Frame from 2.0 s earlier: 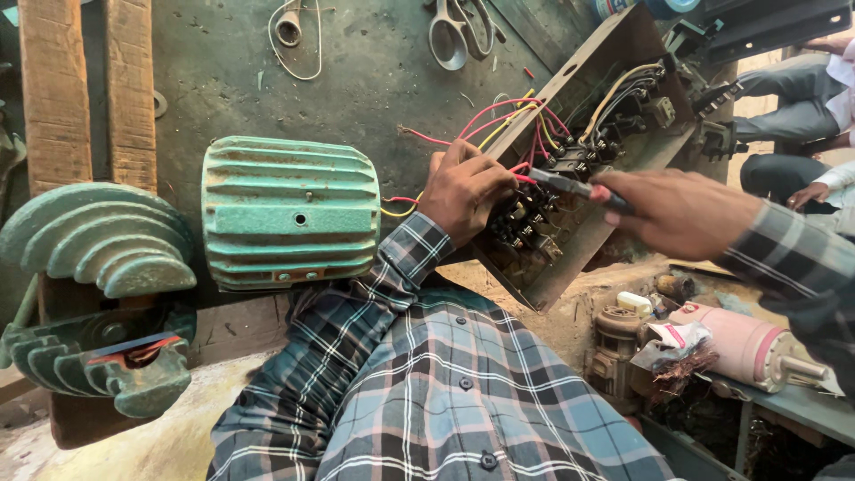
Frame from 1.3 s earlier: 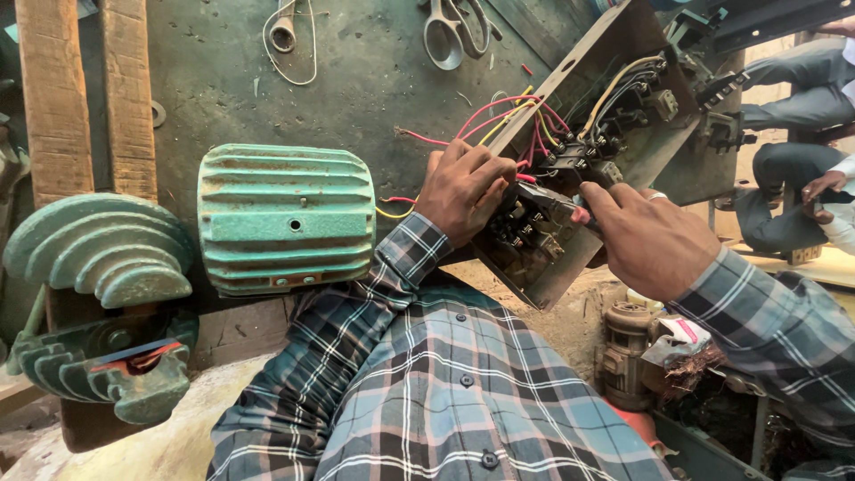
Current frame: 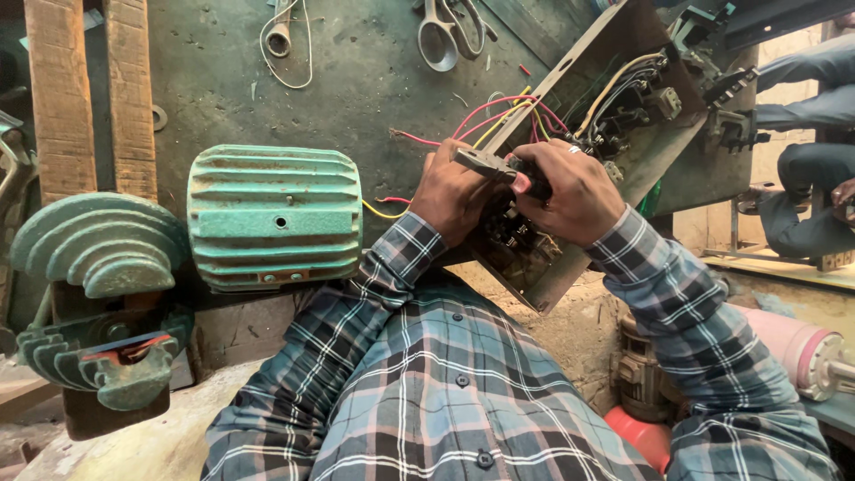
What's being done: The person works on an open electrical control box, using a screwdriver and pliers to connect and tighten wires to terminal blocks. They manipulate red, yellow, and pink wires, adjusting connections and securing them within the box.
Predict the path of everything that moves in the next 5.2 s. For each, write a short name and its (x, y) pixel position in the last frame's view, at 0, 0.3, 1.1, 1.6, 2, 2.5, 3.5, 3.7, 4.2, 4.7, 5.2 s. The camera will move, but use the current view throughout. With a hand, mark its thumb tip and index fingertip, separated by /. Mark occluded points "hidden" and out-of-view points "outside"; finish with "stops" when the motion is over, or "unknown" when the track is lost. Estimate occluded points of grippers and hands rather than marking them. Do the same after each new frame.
red and black handled pliers: (521, 179) (515, 179) (572, 218) (562, 205) (553, 218) (547, 218) (582, 171) (564, 193) (544, 211) (669, 168) (460, 107)
short red wire: hidden hidden (509, 173) (503, 171) (493, 168) (489, 169) (494, 165) (490, 165) (491, 166) (490, 169) (474, 157)
left hand: (502, 187)/(517, 177) (495, 192)/(513, 183) (494, 194)/(503, 182) (495, 190)/(494, 178) (486, 188)/(486, 176) (475, 192)/(481, 181) stops
right hand: (518, 187)/(517, 155) (517, 197)/(512, 156) (578, 226)/(581, 210) (562, 208)/(590, 201) (581, 244)/(580, 215) (567, 225)/(579, 211) (592, 182)/(591, 155) (582, 201)/(581, 168) (547, 214)/(564, 181) (654, 189)/(671, 163) (478, 125)/(471, 94)

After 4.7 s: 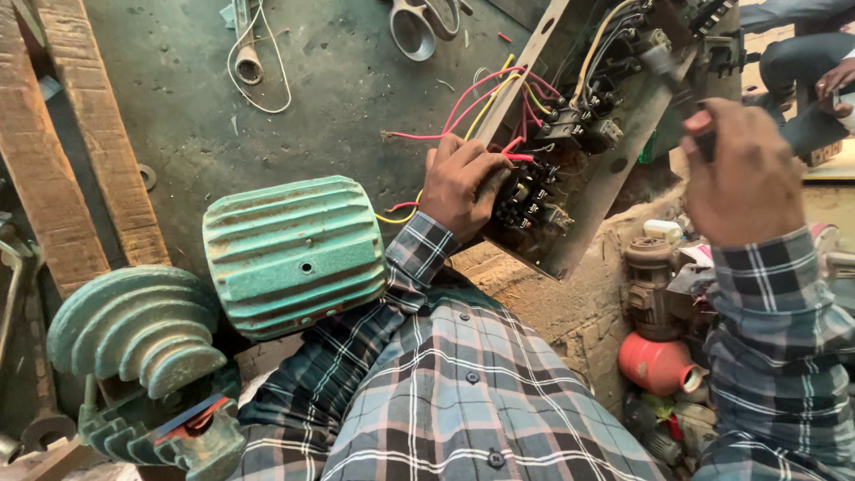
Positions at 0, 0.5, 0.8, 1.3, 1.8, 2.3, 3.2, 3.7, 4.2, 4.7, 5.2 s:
red and black handled pliers: (695, 118) (472, 97) (385, 104) (391, 114) stops
short red wire: (513, 154) (498, 144) (501, 144) (505, 144) (492, 150) (500, 148) (497, 162) (499, 150) (522, 150) stops
small dark sandpaper piece: hidden hidden hidden hidden hidden hidden hidden outside (698, 269) (724, 320) (696, 301)
left hand: (508, 177)/(506, 167) (506, 177)/(503, 163) (509, 185)/(502, 149) (507, 168)/(502, 159) (508, 176)/(513, 170) (512, 173)/(519, 165) (476, 196)/(496, 161) (483, 180)/(504, 144) (704, 299)/(736, 268) (729, 328)/(720, 317) (705, 310)/(693, 299)
right hand: (685, 143)/(700, 114) (498, 114)/(486, 84) (416, 120)/(397, 78) (539, 120)/(562, 36) (698, 208)/(725, 185) (736, 185)/(760, 164) outside outside (679, 271)/(671, 258) (717, 328)/(728, 308) (678, 303)/(694, 287)

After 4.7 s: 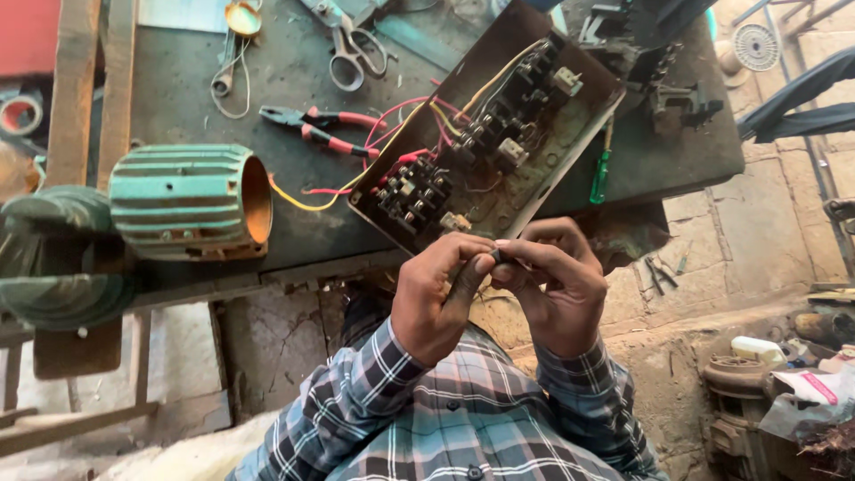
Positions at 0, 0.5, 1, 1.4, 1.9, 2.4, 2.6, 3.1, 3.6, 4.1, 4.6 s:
small dark sandpaper piece: (497, 255) (489, 247) (442, 195) (423, 172) (418, 169) (402, 137) (406, 135) (401, 138) (390, 148) stops
left hand: (491, 258)/(494, 252) (473, 241)/(472, 236) (426, 185)/(431, 186) (404, 186)/(415, 171) (369, 160)/(372, 141) (390, 164)/(388, 154) (393, 164)/(389, 160) (392, 164)/(388, 160) (391, 166)/(388, 157) (392, 169)/(391, 157) (395, 159)/(394, 154)
right hand: (495, 267)/(504, 245) (490, 261)/(500, 240) (440, 209)/(440, 199) (422, 187)/(435, 168) (425, 168)/(428, 154) (406, 145)/(411, 133) (409, 140)/(412, 128) (405, 138)/(405, 133) (393, 144)/(394, 144) stops

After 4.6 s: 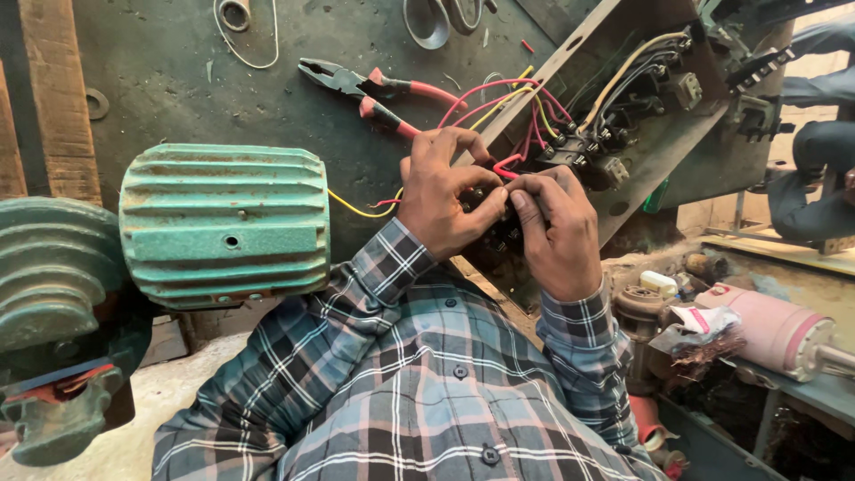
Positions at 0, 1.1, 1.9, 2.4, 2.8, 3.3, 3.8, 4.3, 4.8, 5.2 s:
left hand: (500, 201)/(496, 189) (500, 189)/(495, 182) (485, 186)/(489, 171) (498, 199)/(495, 188) (497, 200)/(493, 190) (491, 200)/(494, 184) (493, 197)/(497, 179) (483, 183)/(480, 175) (489, 201)/(496, 184) (475, 194)/(482, 179)
right hand: (516, 190)/(513, 185) (508, 196)/(514, 176) (511, 193)/(515, 185) (508, 195)/(514, 182) (506, 195)/(515, 177) (502, 194)/(511, 174) (500, 193)/(507, 175) (502, 199)/(505, 180) (507, 198)/(511, 185) (528, 194)/(537, 169)

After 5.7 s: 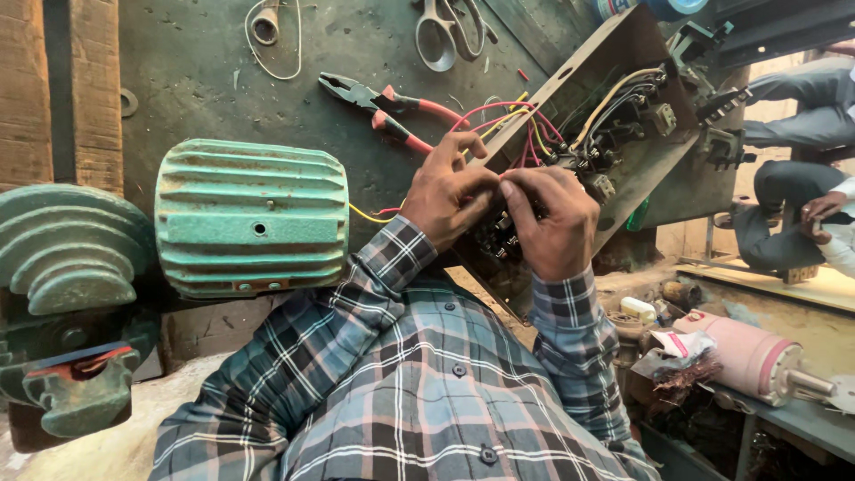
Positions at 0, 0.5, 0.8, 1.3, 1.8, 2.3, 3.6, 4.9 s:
small dark sandpaper piece: (504, 180) (518, 167) (509, 166) (516, 168) (510, 178) (496, 180) (523, 187) (505, 185)
right hand: (507, 177)/(511, 168) (520, 164)/(526, 156) (507, 161)/(513, 152) (513, 164)/(519, 157) (506, 170)/(512, 159) (501, 180)/(508, 170) (517, 187)/(528, 182) (510, 191)/(506, 178)

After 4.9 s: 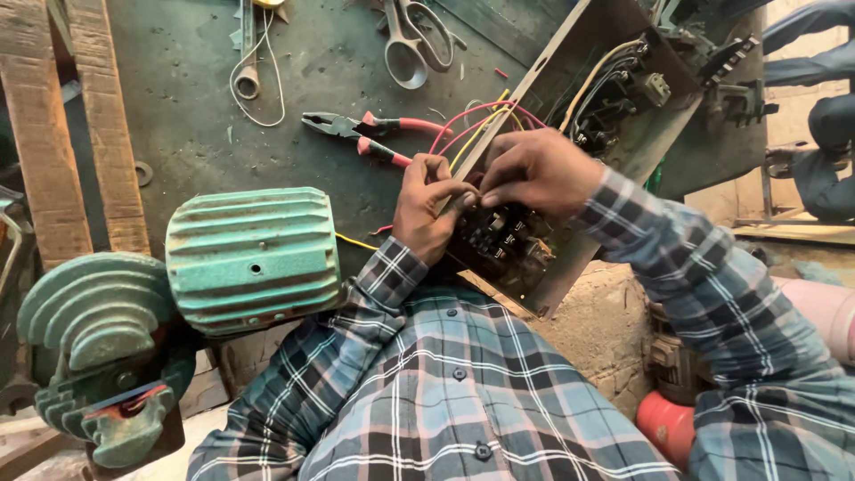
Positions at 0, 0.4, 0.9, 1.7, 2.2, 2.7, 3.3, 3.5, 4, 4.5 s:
short red wire: (478, 190) (487, 183) (473, 184) (487, 184) (500, 190) (504, 192) (517, 187) (508, 190) (522, 183) (515, 180)
small dark sandpaper piece: (484, 196) (503, 195) (481, 187) (529, 186) (630, 233) hidden hidden hidden hidden hidden
left hand: (471, 202)/(468, 189) (475, 208)/(474, 195) (474, 210)/(472, 197) (469, 204)/(467, 191) (474, 209)/(485, 193) (474, 209)/(484, 196) (505, 195)/(506, 188) (496, 185)/(493, 184) (511, 196)/(505, 193) (502, 197)/(497, 190)
right hand: (490, 201)/(484, 189) (509, 199)/(498, 185) (484, 189)/(487, 179) (535, 186)/(533, 177) (638, 236)/(645, 222) (650, 213)/(673, 192) (652, 224)/(670, 208) (647, 226)/(664, 211) (639, 226)/(656, 209) (631, 229)/(649, 211)

